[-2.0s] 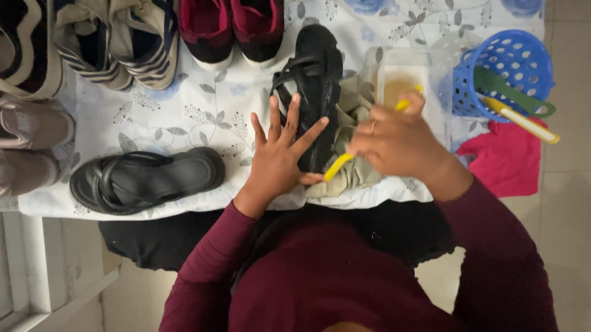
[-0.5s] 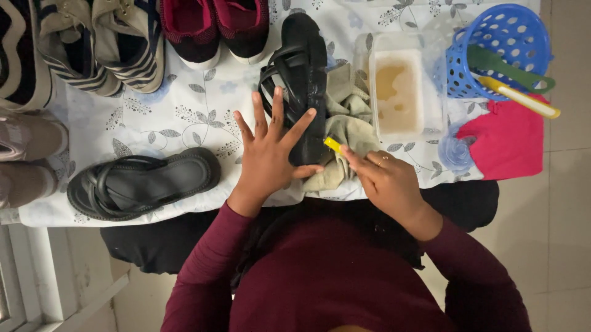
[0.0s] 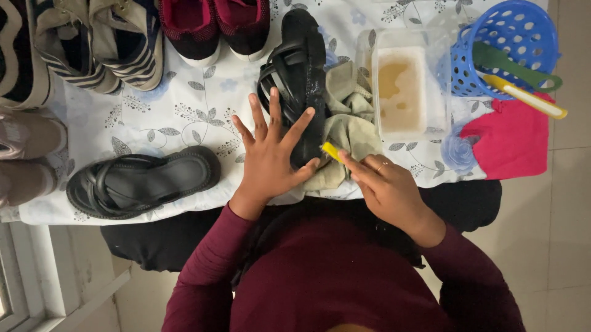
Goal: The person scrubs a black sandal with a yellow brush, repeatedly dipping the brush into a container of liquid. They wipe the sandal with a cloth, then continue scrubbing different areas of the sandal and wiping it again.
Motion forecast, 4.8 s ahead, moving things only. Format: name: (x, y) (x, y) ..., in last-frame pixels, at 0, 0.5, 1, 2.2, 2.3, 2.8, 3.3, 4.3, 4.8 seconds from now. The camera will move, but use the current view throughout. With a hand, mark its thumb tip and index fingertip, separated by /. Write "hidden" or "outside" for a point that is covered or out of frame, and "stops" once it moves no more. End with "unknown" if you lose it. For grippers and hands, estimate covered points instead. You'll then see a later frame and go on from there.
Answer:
yellow toothbrush: (366, 172) (364, 173) (361, 176) (351, 185) (355, 183) (357, 172) (358, 180) (358, 181) (363, 170)
left hand: (323, 158)/(312, 107) (322, 160)/(312, 107) (328, 176)/(316, 109) (322, 172)/(311, 106) stops
right hand: (356, 178)/(341, 158) (357, 175)/(342, 161) (352, 179)/(339, 168) (328, 191)/(317, 169) (335, 187)/(320, 167) (337, 178)/(325, 156) (335, 187)/(324, 167) (338, 185)/(322, 173) (347, 173)/(327, 158)

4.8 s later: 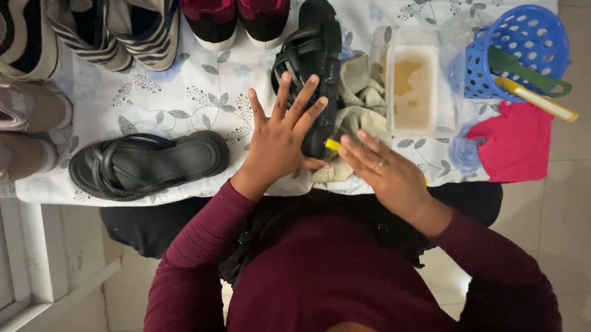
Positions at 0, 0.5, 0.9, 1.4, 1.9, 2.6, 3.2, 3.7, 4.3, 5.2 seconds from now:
yellow toothbrush: (376, 163) (373, 167) (373, 166) (371, 171) (369, 173) (373, 162) (373, 159) (376, 163) (379, 146) (375, 145)
right hand: (359, 166)/(341, 149) (353, 169)/(336, 155) (356, 170)/(339, 154) (353, 174)/(337, 158) (349, 175)/(334, 160) (356, 163)/(339, 148) (352, 162)/(339, 144) (360, 168)/(345, 148) (358, 148)/(343, 130) (354, 149)/(340, 126)

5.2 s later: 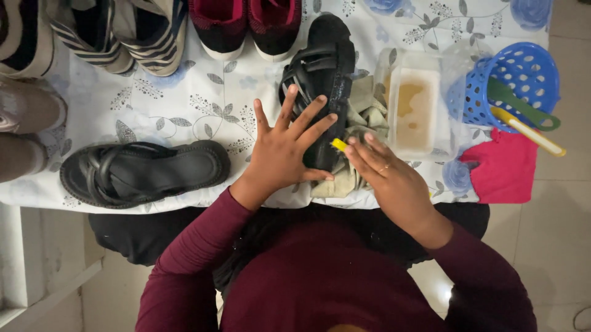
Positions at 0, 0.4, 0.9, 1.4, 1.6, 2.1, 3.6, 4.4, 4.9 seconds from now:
yellow toothbrush: (380, 168) (373, 175) (369, 185) (372, 183) (369, 184) (358, 195) (366, 169) (388, 169) (390, 152)
left hand: (337, 181)/(336, 113) (329, 197)/(336, 114) (313, 198)/(334, 116) (310, 196)/(337, 117) (308, 194)/(335, 117) (305, 179)/(335, 117) (311, 185)/(339, 117) (342, 170)/(337, 113) (340, 166)/(326, 105)
right hand: (359, 170)/(347, 147) (348, 178)/(336, 158) (345, 191)/(329, 173) (352, 189)/(336, 172) (343, 197)/(334, 173) (333, 201)/(319, 185) (342, 177)/(336, 151) (367, 170)/(352, 149) (368, 149)/(354, 128)

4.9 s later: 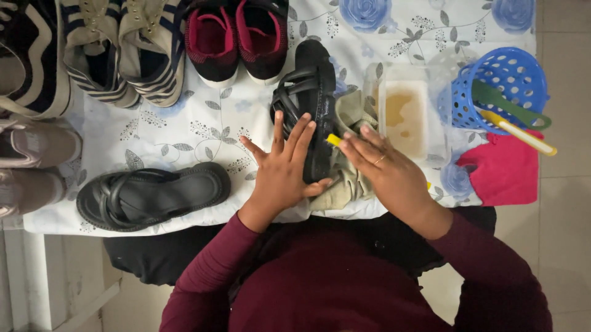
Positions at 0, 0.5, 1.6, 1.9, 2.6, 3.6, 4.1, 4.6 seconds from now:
yellow toothbrush: (379, 162) (376, 143) (375, 150) (371, 134) (378, 128) (373, 134) (381, 101) (379, 104)
left hand: (333, 179)/(313, 123) (332, 176)/(312, 122) (339, 180)/(315, 123) (333, 178)/(309, 123) (327, 176)/(303, 123) (331, 173)/(309, 122) (332, 175)/(317, 126) (331, 175)/(325, 130)
right hand: (358, 161)/(342, 142) (357, 140)/(338, 122) (358, 149)/(334, 132) (354, 133)/(332, 115) (358, 129)/(338, 109) (357, 131)/(330, 117) (363, 103)/(337, 83) (358, 105)/(337, 86)

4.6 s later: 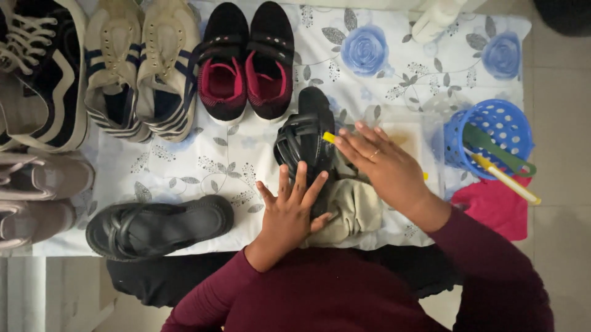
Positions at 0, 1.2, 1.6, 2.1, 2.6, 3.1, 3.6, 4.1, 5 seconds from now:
black cross-strap sandal: (307, 148) (316, 150) (325, 153) (325, 157) (325, 157) (325, 157) (323, 152) (303, 151) (300, 144)
yellow toothbrush: (376, 156) (421, 185) (429, 193) (427, 192) (429, 204) (433, 222) (428, 205) (385, 171) (363, 155)
left hand: (330, 214)/(325, 174) (337, 214)/(341, 174) (358, 210)/(375, 176) (380, 224)/(397, 186) (381, 227)/(393, 185) (379, 228)/(392, 185) (353, 198)/(367, 164) (338, 201)/(330, 163) (346, 215)/(324, 161)
right hand: (357, 154)/(337, 138) (421, 185)/(407, 157) (419, 188)/(410, 162) (414, 187)/(404, 164) (426, 203)/(412, 175) (431, 217)/(403, 196) (426, 201)/(410, 174) (380, 169)/(358, 145) (344, 156)/(325, 139)

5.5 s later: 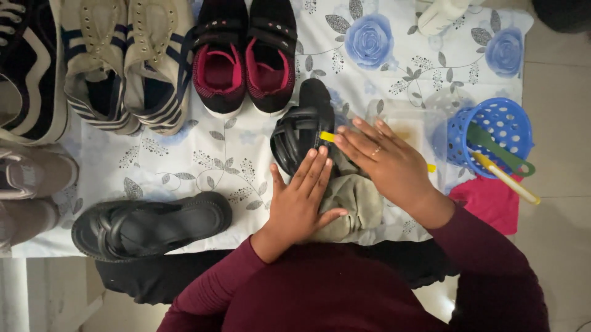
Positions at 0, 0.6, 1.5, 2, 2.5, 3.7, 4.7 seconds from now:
yellow toothbrush: (378, 152) (386, 150) (374, 111) (364, 107) (373, 104) (381, 105) (388, 106)
right hand: (351, 151)/(337, 130) (366, 147)/(351, 129) (362, 109)/(336, 92) (354, 105)/(323, 89) (363, 105)/(329, 87) (375, 102)/(334, 92) (377, 107)/(339, 97)

